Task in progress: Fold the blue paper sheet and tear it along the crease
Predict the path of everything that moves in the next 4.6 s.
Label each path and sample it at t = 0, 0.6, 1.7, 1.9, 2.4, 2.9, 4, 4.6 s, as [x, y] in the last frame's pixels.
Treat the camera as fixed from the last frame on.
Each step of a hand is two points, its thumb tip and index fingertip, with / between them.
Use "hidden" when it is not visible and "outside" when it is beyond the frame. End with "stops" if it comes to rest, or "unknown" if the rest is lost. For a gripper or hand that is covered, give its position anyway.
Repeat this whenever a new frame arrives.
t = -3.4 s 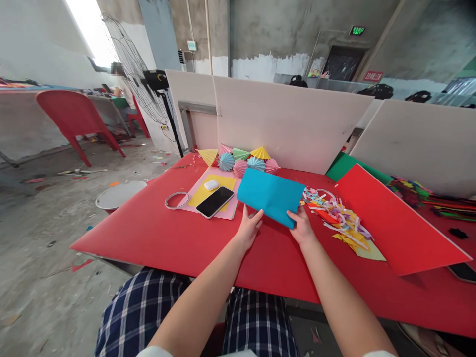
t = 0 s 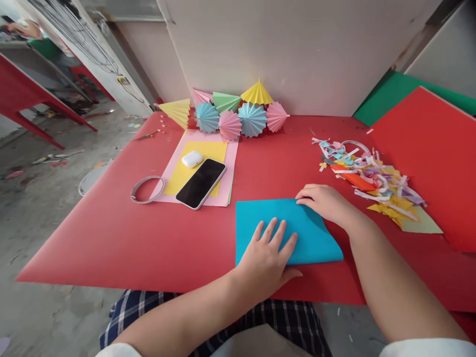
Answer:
right hand: [299, 199]/[296, 202] [299, 201]/[296, 201] [289, 205]/[291, 203] [290, 204]/[296, 207] [287, 204]/[294, 208] stops

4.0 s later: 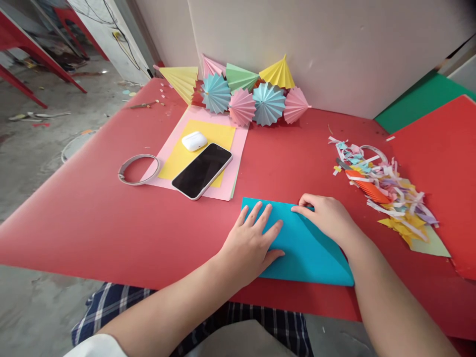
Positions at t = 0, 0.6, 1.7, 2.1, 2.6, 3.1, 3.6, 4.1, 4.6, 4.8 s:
right hand: [293, 206]/[303, 211] [293, 205]/[302, 211] [294, 205]/[302, 211] [294, 205]/[302, 210] [293, 205]/[303, 211] [293, 205]/[303, 210] [295, 205]/[308, 210] [327, 219]/[330, 214] [328, 225]/[325, 228] [327, 225]/[325, 227]

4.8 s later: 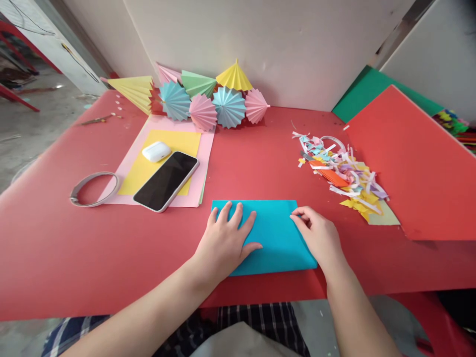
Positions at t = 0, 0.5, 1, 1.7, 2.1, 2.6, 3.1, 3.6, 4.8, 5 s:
right hand: [294, 215]/[295, 218] [273, 223]/[264, 214] [264, 223]/[257, 212] [255, 235]/[257, 209] [252, 240]/[257, 210] [258, 229]/[261, 203] [263, 205]/[268, 202] [262, 201]/[269, 205] stops

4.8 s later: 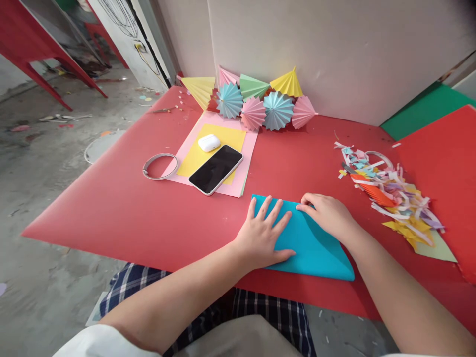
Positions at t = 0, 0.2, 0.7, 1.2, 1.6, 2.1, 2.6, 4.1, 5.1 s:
right hand: [299, 204]/[305, 209] [299, 204]/[305, 209] [298, 204]/[305, 208] [299, 208]/[302, 203] [285, 233]/[286, 207] [280, 242]/[291, 207] [283, 239]/[286, 209] unknown

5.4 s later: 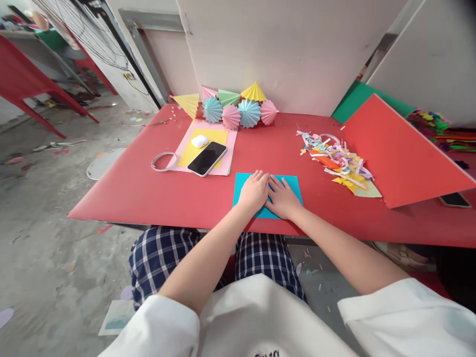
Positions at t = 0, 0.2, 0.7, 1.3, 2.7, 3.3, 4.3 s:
left hand: [267, 179]/[268, 175] [265, 184]/[267, 175] [266, 184]/[266, 175] [268, 185]/[266, 175] [276, 208]/[276, 190] [277, 251]/[276, 214] [259, 229]/[255, 213]
right hand: [261, 198]/[260, 181] [262, 198]/[261, 181] [262, 207]/[261, 187] [274, 216]/[270, 193] [271, 196]/[271, 180] unknown

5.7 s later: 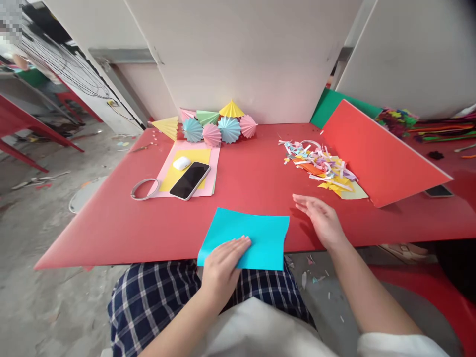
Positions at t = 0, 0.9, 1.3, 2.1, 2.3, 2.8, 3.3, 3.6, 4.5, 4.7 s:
blue paper sheet: [246, 239] [266, 212] [262, 212] [260, 210] [262, 211] [264, 212] [263, 211] stops
left hand: [239, 254]/[249, 241] [267, 236]/[266, 210] stops
right hand: [307, 202]/[296, 196] [262, 189]/[262, 187] [250, 194]/[247, 190] [246, 189]/[249, 191] [248, 188]/[256, 192] [248, 190]/[255, 192] [247, 189]/[254, 192] [247, 189]/[254, 193] [247, 189]/[251, 190] [245, 192]/[240, 192]

